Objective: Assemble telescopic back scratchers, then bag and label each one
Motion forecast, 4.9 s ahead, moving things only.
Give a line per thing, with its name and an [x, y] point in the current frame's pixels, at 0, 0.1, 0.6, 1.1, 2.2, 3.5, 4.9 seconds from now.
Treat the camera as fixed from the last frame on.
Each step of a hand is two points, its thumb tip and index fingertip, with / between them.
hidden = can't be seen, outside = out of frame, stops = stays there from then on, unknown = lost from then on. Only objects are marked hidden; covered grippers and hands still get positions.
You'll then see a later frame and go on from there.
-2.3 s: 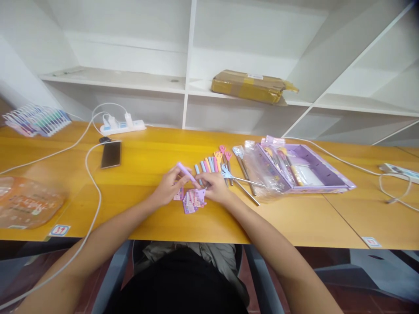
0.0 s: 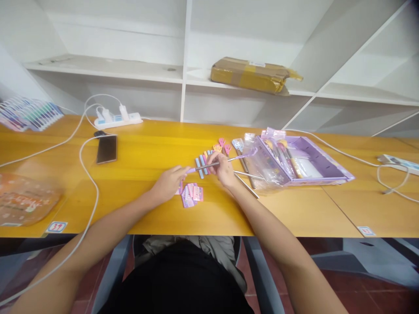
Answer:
telescopic metal rod with purple claw: [228, 160] [228, 161] [225, 162] [217, 153] [212, 157] [208, 157] [223, 195]
purple handle grip: [187, 172] [187, 172] [187, 173] [183, 164] [183, 168] [184, 168] [130, 191]
left hand: [184, 175]/[191, 169] [184, 175]/[191, 170] [185, 175]/[192, 170] [180, 168]/[185, 162] [181, 170]/[187, 169] [184, 170]/[189, 167] [126, 195]/[126, 192]
right hand: [219, 152]/[209, 165] [218, 152]/[209, 165] [215, 154]/[206, 167] [237, 140]/[226, 147] [227, 145]/[221, 148] unknown

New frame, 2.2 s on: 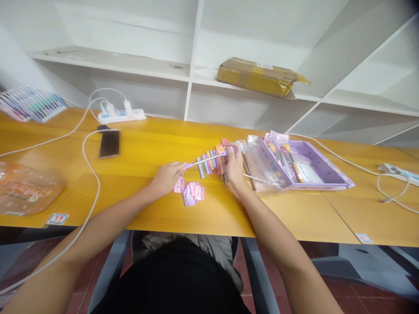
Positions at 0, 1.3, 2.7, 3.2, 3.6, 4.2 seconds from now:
telescopic metal rod with purple claw: [215, 157] [212, 156] [224, 195] [230, 197] [231, 194] [205, 205]
purple handle grip: [185, 167] [187, 167] [132, 186] [138, 189] [153, 195] [181, 204]
left hand: [184, 168]/[190, 168] [187, 168]/[192, 166] [128, 190]/[128, 187] [133, 193]/[135, 190] [150, 198]/[153, 195] [182, 207]/[180, 205]

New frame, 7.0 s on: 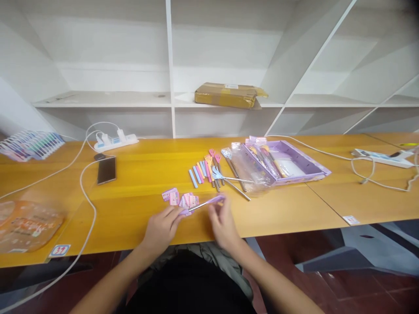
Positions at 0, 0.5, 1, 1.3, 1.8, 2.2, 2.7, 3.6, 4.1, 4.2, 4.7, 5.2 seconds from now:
telescopic metal rod with purple claw: [206, 203] [203, 210] [203, 207] [215, 198] [214, 203] [214, 204] [220, 195] [198, 170] [185, 161] [185, 162] [180, 160] [214, 151]
purple handle grip: [182, 213] [180, 216] [176, 213] [128, 205] [135, 210] [133, 214] [167, 209] [183, 184] [175, 177] [175, 180] [172, 181] [195, 170]
clear plastic bag: hidden hidden hidden hidden hidden hidden hidden [250, 164] [250, 131] [233, 128] [166, 163] [167, 173]
left hand: [179, 215]/[182, 209] [184, 218]/[186, 214] [177, 215]/[178, 211] [130, 210]/[136, 206] [137, 214]/[137, 212] [134, 216]/[138, 213] [165, 215]/[168, 209] [184, 185]/[186, 188] [176, 179]/[181, 180] [181, 183]/[184, 184] [182, 184]/[182, 186] [175, 176]/[172, 178]
right hand: [214, 203]/[217, 195] [213, 204]/[210, 209] [220, 199]/[217, 206] [286, 189]/[282, 196] [283, 195]/[281, 198] [280, 197]/[279, 198] [247, 192]/[248, 189] [255, 167]/[255, 162] [246, 157]/[246, 151] [229, 158]/[227, 150] [197, 167]/[193, 168] [206, 160]/[203, 162]

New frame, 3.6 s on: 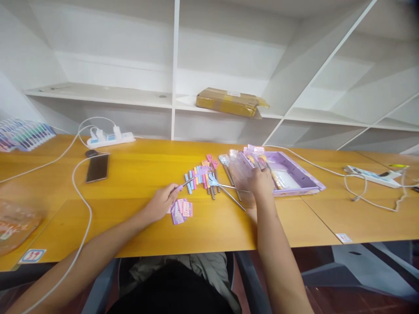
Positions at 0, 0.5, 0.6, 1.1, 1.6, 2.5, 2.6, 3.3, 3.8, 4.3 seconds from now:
telescopic metal rod with purple claw: [195, 175] [183, 165] [182, 167] [177, 164] [213, 157] [170, 178] [170, 179] [148, 167] [150, 165] [153, 161]
purple handle grip: [177, 189] [170, 181] [170, 185] [166, 185] [192, 175] [186, 187] [186, 188] [172, 179] [168, 183] [168, 181]
clear plastic bag: [247, 173] [251, 140] [234, 136] [162, 165] [162, 176] [149, 166] [149, 166] [138, 161] [157, 170] [158, 168]
left hand: [179, 190]/[181, 193] [171, 184]/[176, 185] [176, 188]/[179, 189] [177, 189]/[176, 191] [170, 180]/[167, 182] [154, 168]/[156, 171] [155, 168]/[156, 171] [143, 160]/[143, 163] [177, 189]/[178, 191] [170, 179]/[172, 183]
right hand: [252, 177]/[253, 171] [245, 166]/[246, 160] [228, 165]/[226, 158] [194, 172]/[189, 173] [204, 165]/[201, 168] [180, 186]/[176, 184] [179, 186]/[175, 185] [180, 186]/[180, 190] [171, 195]/[181, 190] [174, 193]/[172, 189]

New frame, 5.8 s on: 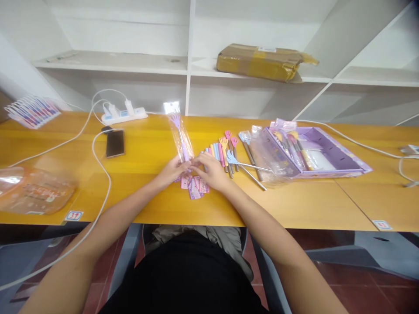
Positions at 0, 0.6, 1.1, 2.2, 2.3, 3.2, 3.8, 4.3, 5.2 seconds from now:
telescopic metal rod with purple claw: [179, 132] [178, 132] [195, 133] [186, 195] [186, 196] [187, 200] [189, 204] [188, 204] [187, 208]
purple handle grip: [186, 156] [188, 157] [193, 162] [186, 230] [186, 232] [184, 240] [185, 245] stops
clear plastic bag: [180, 137] [180, 135] [194, 142] [187, 208] [187, 209] [186, 215] [188, 218] stops
pink label card: hidden hidden [206, 185] [202, 182] [202, 182] [200, 156] [195, 161] [193, 161] [190, 166]
left hand: [193, 164]/[192, 161] [194, 167]/[192, 165] [196, 175]/[196, 174] [187, 157]/[182, 161] [187, 158]/[183, 162] [191, 160]/[189, 169] [194, 163]/[193, 168] [189, 160]/[193, 166] [190, 159]/[191, 164]
right hand: [191, 166]/[192, 168] [192, 162]/[198, 172] [201, 153]/[200, 158] [207, 188]/[208, 181] [207, 187]/[206, 178] [201, 161]/[202, 158] [199, 159]/[198, 158] [198, 160]/[201, 160] [196, 166]/[191, 164]

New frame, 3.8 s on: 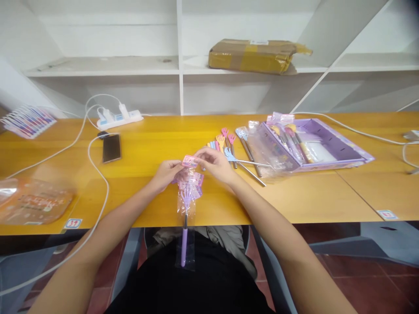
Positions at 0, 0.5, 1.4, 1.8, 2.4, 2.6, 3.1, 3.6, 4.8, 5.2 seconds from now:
telescopic metal rod with purple claw: [187, 206] [186, 206] [185, 209] [185, 209] [185, 207] [188, 207] [188, 203] [189, 205] [249, 102] [277, 133]
purple handle grip: [184, 248] [184, 247] [183, 247] [183, 247] [182, 247] [183, 247] [186, 241] [188, 244] [261, 138] hidden
clear plastic bag: [187, 220] [186, 220] [185, 221] [185, 220] [185, 219] [187, 219] [187, 217] [190, 218] [250, 107] [279, 136]
pink label card: [190, 161] [188, 162] [185, 167] [185, 173] [187, 174] [188, 173] [184, 169] [188, 171] [233, 62] [268, 113]
left hand: [189, 164]/[190, 169] [184, 161]/[189, 166] [185, 160]/[187, 165] [184, 160]/[189, 167] [186, 161]/[194, 166] [195, 179]/[196, 170] [194, 176]/[193, 173] [193, 168]/[194, 175] [184, 161]/[177, 153] [187, 168]/[183, 160]
right hand: [194, 160]/[193, 158] [193, 161]/[197, 160] [191, 167]/[187, 164] [192, 170]/[185, 170] [191, 163]/[192, 163] [193, 160]/[194, 162] [193, 172]/[191, 171] [194, 175]/[187, 160] [254, 122]/[255, 109] [286, 140]/[289, 136]

